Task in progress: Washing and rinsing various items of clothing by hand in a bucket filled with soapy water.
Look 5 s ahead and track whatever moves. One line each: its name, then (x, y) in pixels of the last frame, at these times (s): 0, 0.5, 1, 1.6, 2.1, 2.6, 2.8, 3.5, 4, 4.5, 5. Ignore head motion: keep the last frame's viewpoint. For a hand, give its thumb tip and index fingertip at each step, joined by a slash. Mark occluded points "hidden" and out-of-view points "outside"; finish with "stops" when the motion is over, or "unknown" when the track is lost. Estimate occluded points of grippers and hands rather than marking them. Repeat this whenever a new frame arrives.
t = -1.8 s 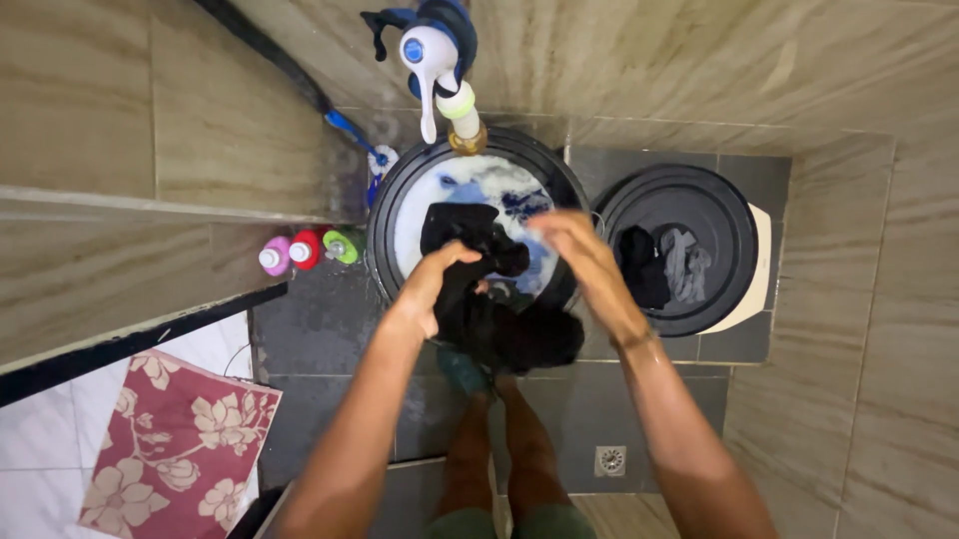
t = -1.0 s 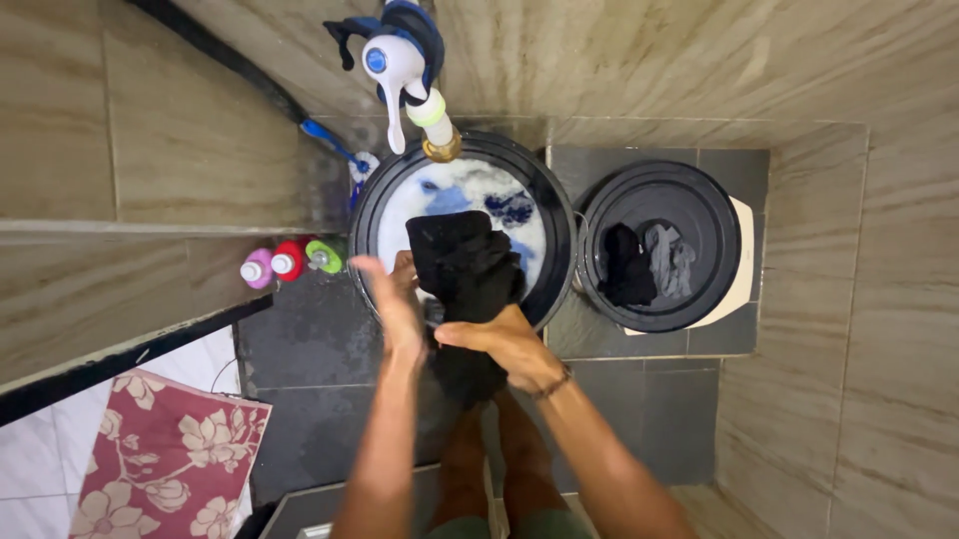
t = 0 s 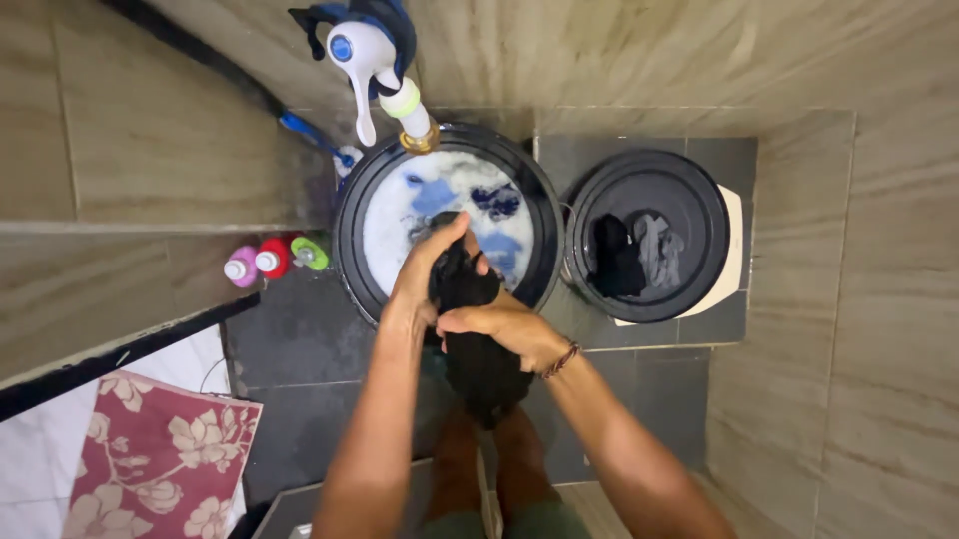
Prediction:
black garment: (475, 326) (461, 304) (453, 297) (444, 271) (666, 225) (658, 232) (648, 241) stops
dark green garment: hidden hidden hidden hidden (474, 295) (471, 296) (478, 288) (439, 258) (444, 239) (430, 247) (428, 246)
left hand: (453, 208)/(461, 236) (476, 228)/(466, 244) (444, 201)/(437, 230) (427, 193)/(447, 223) (461, 287)/(449, 270) (439, 296)/(434, 287) (457, 280)/(447, 279) (405, 243)/(421, 233) (439, 245)/(435, 249) (422, 249)/(414, 237) (411, 212)/(409, 218)
right hand: (447, 318)/(439, 317) (429, 299)/(432, 290) (415, 278)/(437, 284) (436, 281)/(452, 259) (643, 228)/(667, 231) (649, 229)/(686, 216) (583, 226)/(585, 211) (470, 258)/(459, 219) (441, 277)/(434, 260) (433, 239)/(438, 236) (426, 260)/(422, 221)

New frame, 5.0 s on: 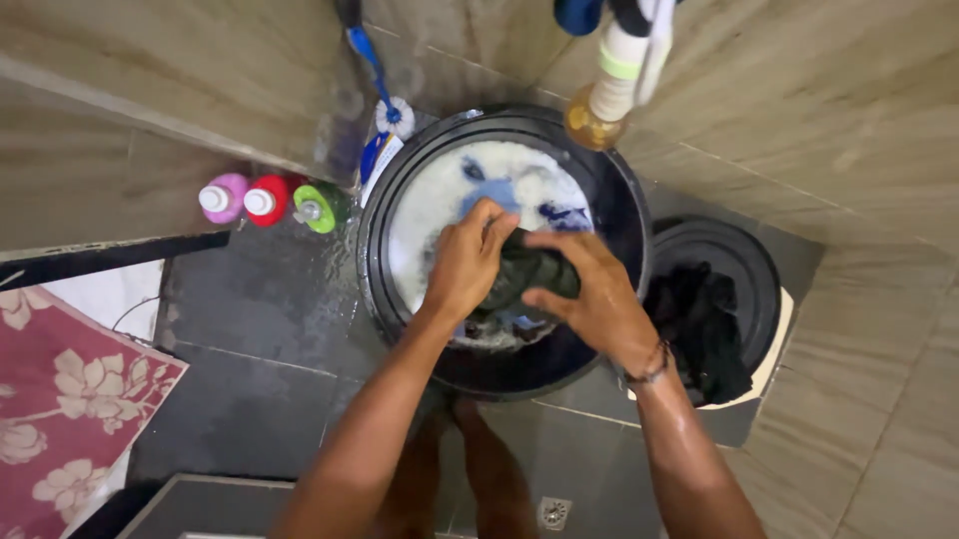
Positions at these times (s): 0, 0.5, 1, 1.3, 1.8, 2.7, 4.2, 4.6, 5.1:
dark green garment: (524, 274) (483, 254) (507, 274) (576, 304) (523, 268) (557, 321) (501, 309) (514, 283) (482, 273)
left hand: (512, 217)/(500, 223) (477, 274)/(474, 260) (496, 275)/(472, 240) (493, 269)/(495, 258) (532, 216)/(575, 216) (541, 281)/(519, 274) (479, 293)/(527, 269) (440, 290)/(437, 255) (439, 277)/(447, 262)
right hand: (525, 297)/(537, 239) (495, 250)/(494, 238) (569, 271)/(555, 273) (703, 301)/(671, 279) (588, 232)/(582, 252) (555, 298)/(559, 300) (549, 288)/(543, 278) (604, 296)/(611, 272) (510, 299)/(512, 277)

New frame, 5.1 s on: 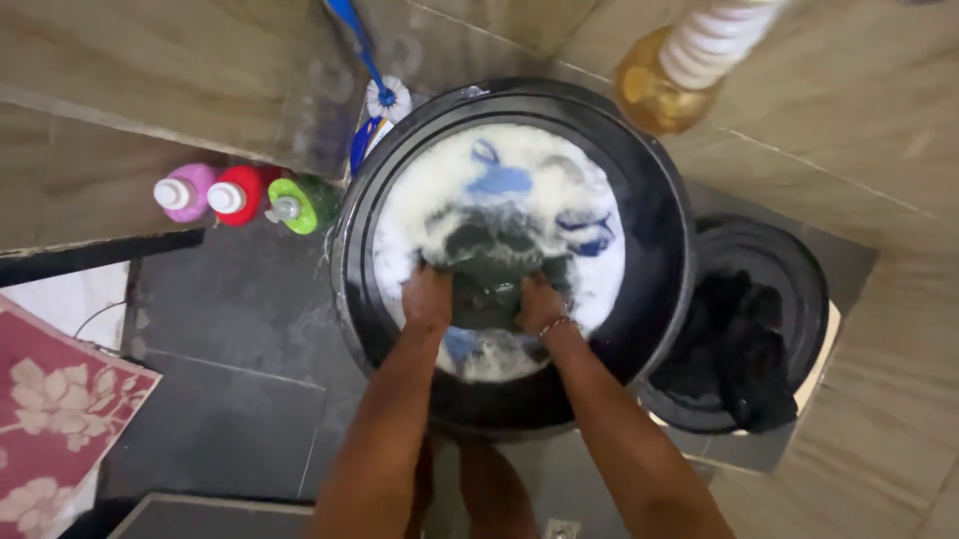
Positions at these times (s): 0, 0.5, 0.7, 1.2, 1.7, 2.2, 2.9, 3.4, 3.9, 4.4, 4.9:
dark green garment: (489, 279) (489, 273) (544, 335) (614, 351) (474, 232) (475, 279) (538, 272) (494, 297) (517, 256) (563, 313) (565, 322)
left hand: (439, 282)/(448, 265) (435, 304)/(442, 294) (428, 323)/(447, 317) (670, 480)/(652, 452) (486, 286)/(468, 256) (472, 299)/(470, 299) (533, 279)/(550, 292) (496, 260)/(552, 308) (512, 263)/(540, 270) (524, 246)/(583, 279) (533, 267)/(566, 276)
right hand: (521, 309)/(524, 283) (570, 313)/(543, 290) (667, 333)/(629, 315) (600, 527)/(715, 310) (475, 304)/(494, 267) (493, 332)/(499, 300) (542, 327)/(592, 308) (517, 371)/(565, 358) (576, 305)/(586, 308) (541, 428)/(577, 425) (613, 267)/(637, 264)

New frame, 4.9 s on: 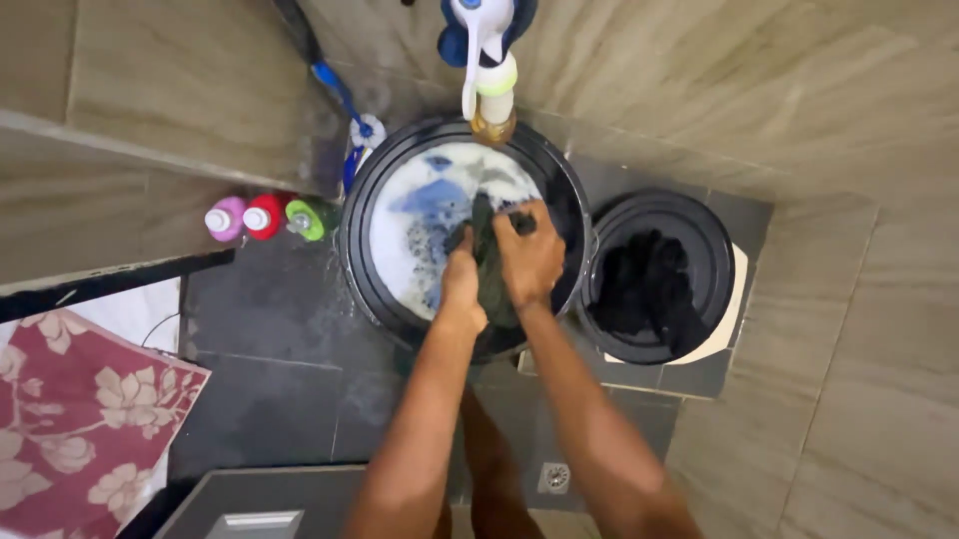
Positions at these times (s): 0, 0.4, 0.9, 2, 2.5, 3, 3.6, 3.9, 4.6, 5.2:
dark green garment: (489, 255) (457, 259) (480, 264) (503, 249) (581, 279) (625, 318) (518, 273) (522, 270) (550, 308) (493, 252)
left hand: (469, 226)/(494, 232) (436, 217)/(461, 230) (448, 225)/(483, 226) (500, 243)/(507, 237) (442, 215)/(460, 198) (554, 228)/(530, 217) (505, 211)/(510, 203) (523, 211)/(501, 188) (532, 248)/(525, 238) (472, 193)/(462, 206)
right hand: (499, 212)/(516, 210) (455, 280)/(481, 257) (483, 222)/(507, 199) (534, 221)/(520, 201) (527, 306)/(499, 281) (535, 320)/(496, 299) (458, 268)/(470, 260) (475, 275)/(477, 272) (500, 344)/(470, 333) (436, 278)/(454, 274)

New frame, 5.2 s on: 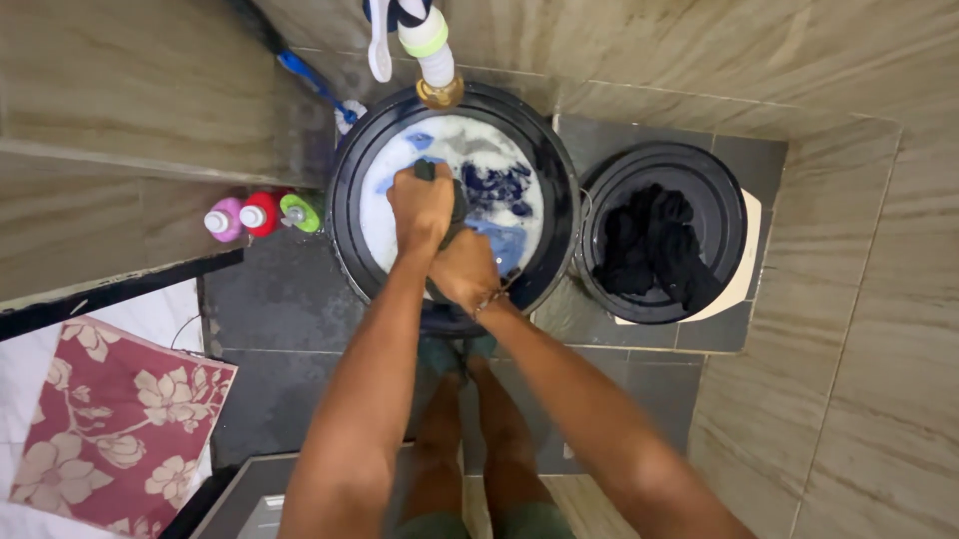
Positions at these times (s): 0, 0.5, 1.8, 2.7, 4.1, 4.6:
dark green garment: (451, 219) (451, 210) (702, 208) stops
navy shorts with gray lining: (496, 187) (496, 187) (519, 195) (528, 199) (452, 220) (433, 233)
left hand: (440, 166)/(435, 181) (449, 169)/(444, 180) (525, 206)/(529, 184) (524, 214)/(527, 211) (454, 259)/(429, 252) (411, 243)/(407, 235)
right hand: (415, 254)/(436, 250) (432, 240)/(464, 220) (704, 234)/(735, 208) (514, 220)/(528, 188) (457, 243)/(464, 219) (447, 225)/(454, 226)

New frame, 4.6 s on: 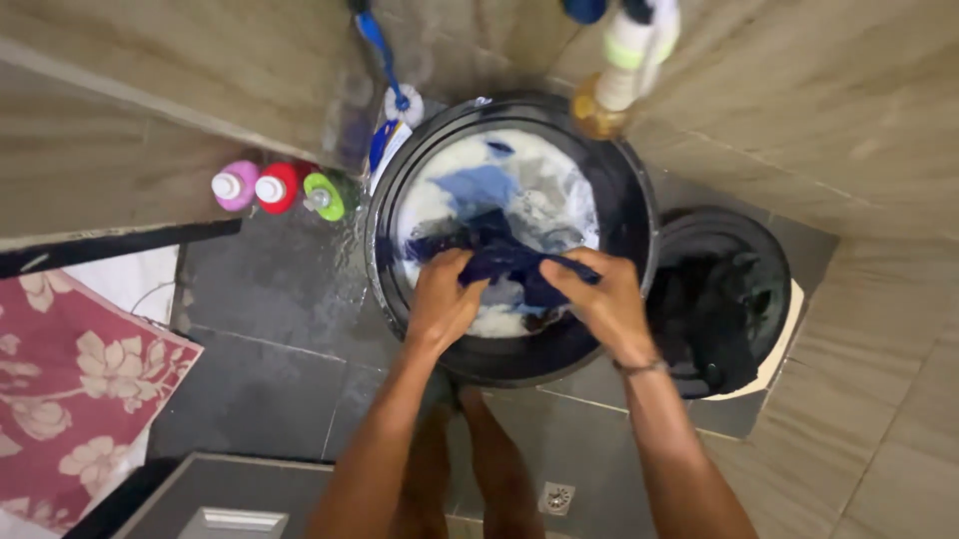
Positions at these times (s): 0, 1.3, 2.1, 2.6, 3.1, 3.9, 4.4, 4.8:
navy shorts with gray lining: (509, 266) (501, 240) (570, 274) (578, 290) (546, 269) (504, 283) (492, 244) (490, 228)
left hand: (484, 273)/(479, 262) (469, 268)/(462, 271) (440, 266)/(415, 257) (558, 310)/(560, 254) (556, 241)/(552, 213) (409, 245)/(404, 224) (445, 248)/(443, 236) (476, 248)/(458, 235)
right hand: (548, 269)/(548, 268) (536, 257)/(534, 239) (713, 237)/(703, 250) (591, 329)/(566, 253) (562, 287)/(578, 258) (624, 300)/(621, 266) (522, 266)/(527, 237) (513, 240)/(514, 236)

